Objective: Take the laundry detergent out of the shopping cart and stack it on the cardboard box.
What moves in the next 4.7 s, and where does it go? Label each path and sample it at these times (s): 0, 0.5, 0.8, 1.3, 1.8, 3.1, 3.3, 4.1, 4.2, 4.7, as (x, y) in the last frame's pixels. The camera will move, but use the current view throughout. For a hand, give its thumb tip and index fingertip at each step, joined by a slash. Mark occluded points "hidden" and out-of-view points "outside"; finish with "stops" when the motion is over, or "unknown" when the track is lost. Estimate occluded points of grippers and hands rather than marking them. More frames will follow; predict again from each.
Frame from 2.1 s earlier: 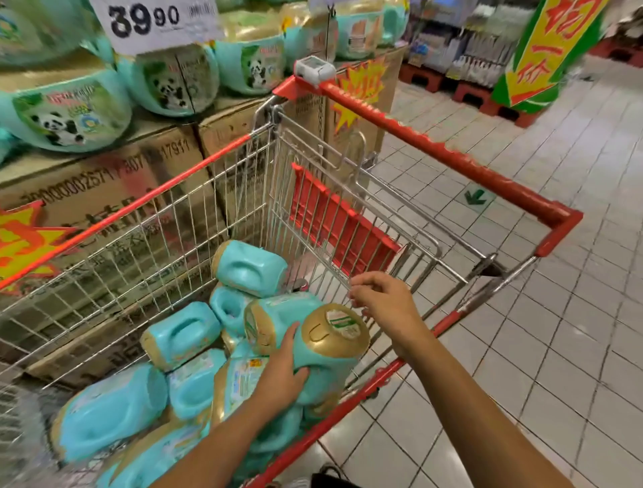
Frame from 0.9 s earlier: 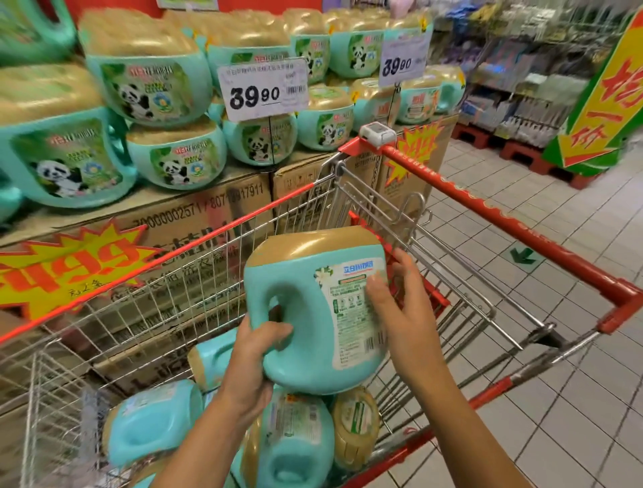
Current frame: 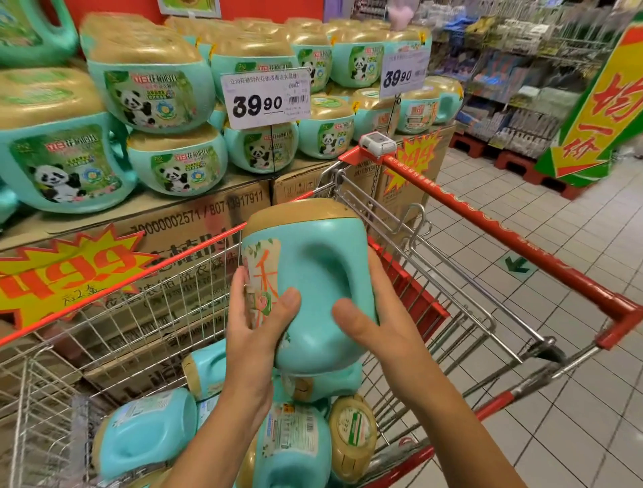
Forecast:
teal detergent jug with gold lid: (309, 287) (195, 344) outside hidden hidden hidden hidden hidden hidden hidden
left hand: (278, 296)/(259, 261) (108, 377)/(136, 329) outside unknown
right hand: (326, 300)/(341, 245) (247, 309)/(252, 275) outside unknown

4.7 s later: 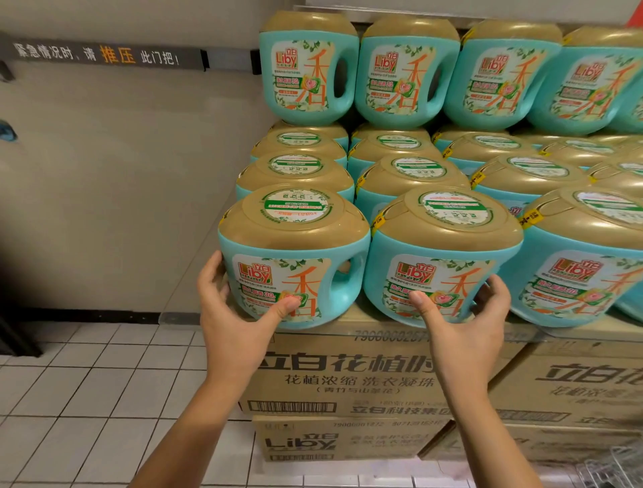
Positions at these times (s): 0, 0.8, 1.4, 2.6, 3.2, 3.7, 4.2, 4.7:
left hand: (297, 302)/(232, 252) (317, 483)/(322, 473) outside outside outside outside outside outside
right hand: (413, 292)/(480, 268) outside outside outside outside outside outside outside

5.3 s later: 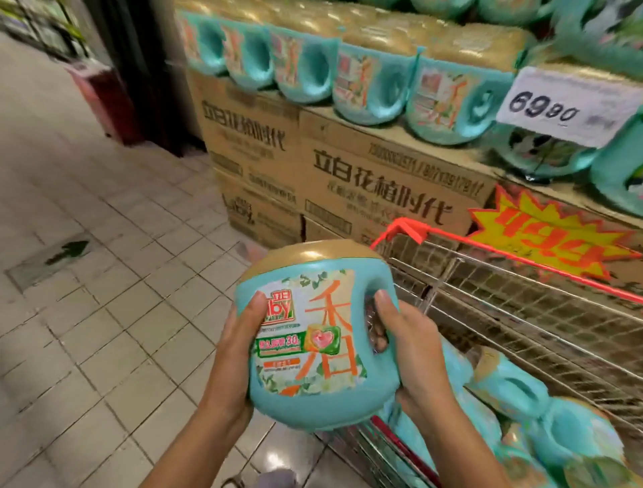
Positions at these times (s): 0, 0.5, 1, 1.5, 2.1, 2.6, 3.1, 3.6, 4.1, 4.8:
teal detergent jug with gold lid: (316, 335) (178, 256) (217, 123) outside outside outside outside outside outside outside
left hand: (264, 300)/(277, 297) (126, 221)/(164, 233) (184, 88)/(206, 102) outside outside outside outside outside outside (355, 134)/(363, 126)
right hand: (367, 294)/(359, 322) (230, 226)/(218, 244) (259, 103)/(258, 125) outside/(324, 14) outside outside outside outside outside (393, 245)/(388, 231)

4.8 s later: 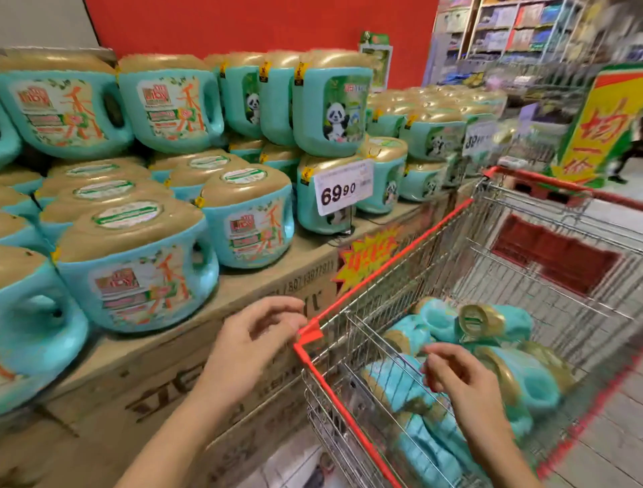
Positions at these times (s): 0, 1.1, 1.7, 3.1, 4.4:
teal detergent jug with gold lid: (395, 381) (395, 381) (393, 374) (472, 335) outside
left hand: (304, 334)/(311, 320) (416, 369)/(413, 365) (404, 408)/(403, 395) (454, 323)/(431, 327) outside
right hand: (433, 363)/(427, 361) (439, 364)/(430, 360) (405, 389)/(393, 379) (477, 294)/(494, 308) outside

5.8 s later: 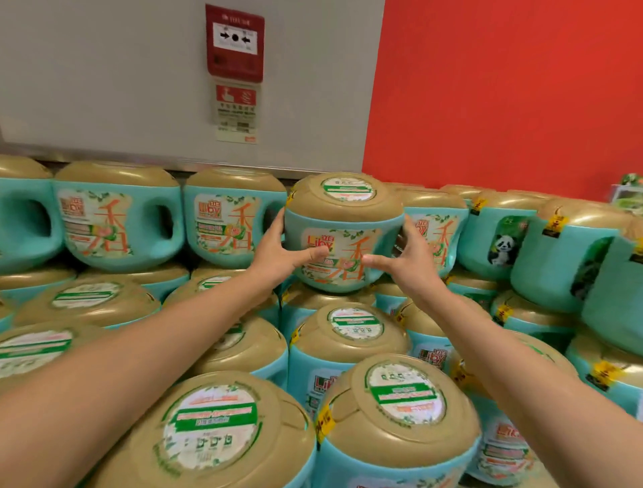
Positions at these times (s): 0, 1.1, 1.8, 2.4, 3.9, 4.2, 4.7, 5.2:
left hand: (326, 247)/(292, 203) (333, 243)/(290, 222) (392, 323)/(401, 306) outside outside outside outside unknown
right hand: (359, 258)/(383, 217) (362, 250)/(393, 223) (590, 416)/(582, 416) unknown

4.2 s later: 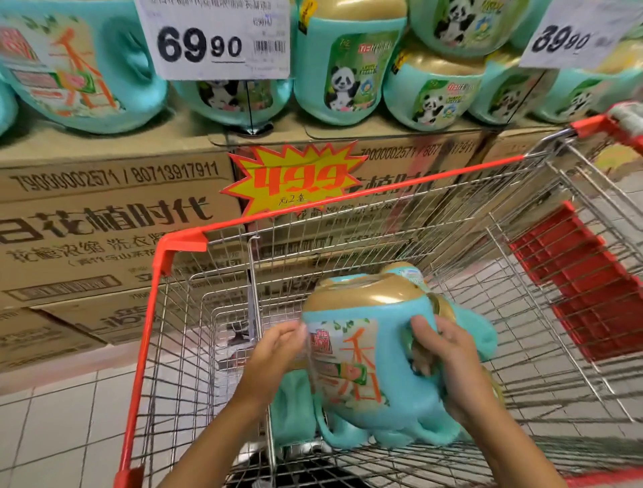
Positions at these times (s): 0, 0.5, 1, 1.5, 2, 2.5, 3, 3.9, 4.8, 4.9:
teal detergent jug with gold lid: (372, 352) (318, 363) (25, 467) outside hidden hidden outside outside outside outside
left hand: (308, 329)/(311, 326) (247, 338)/(281, 328) outside unknown
right hand: (409, 322)/(421, 343) (360, 299)/(360, 333) (18, 379)/(61, 436) outside unknown

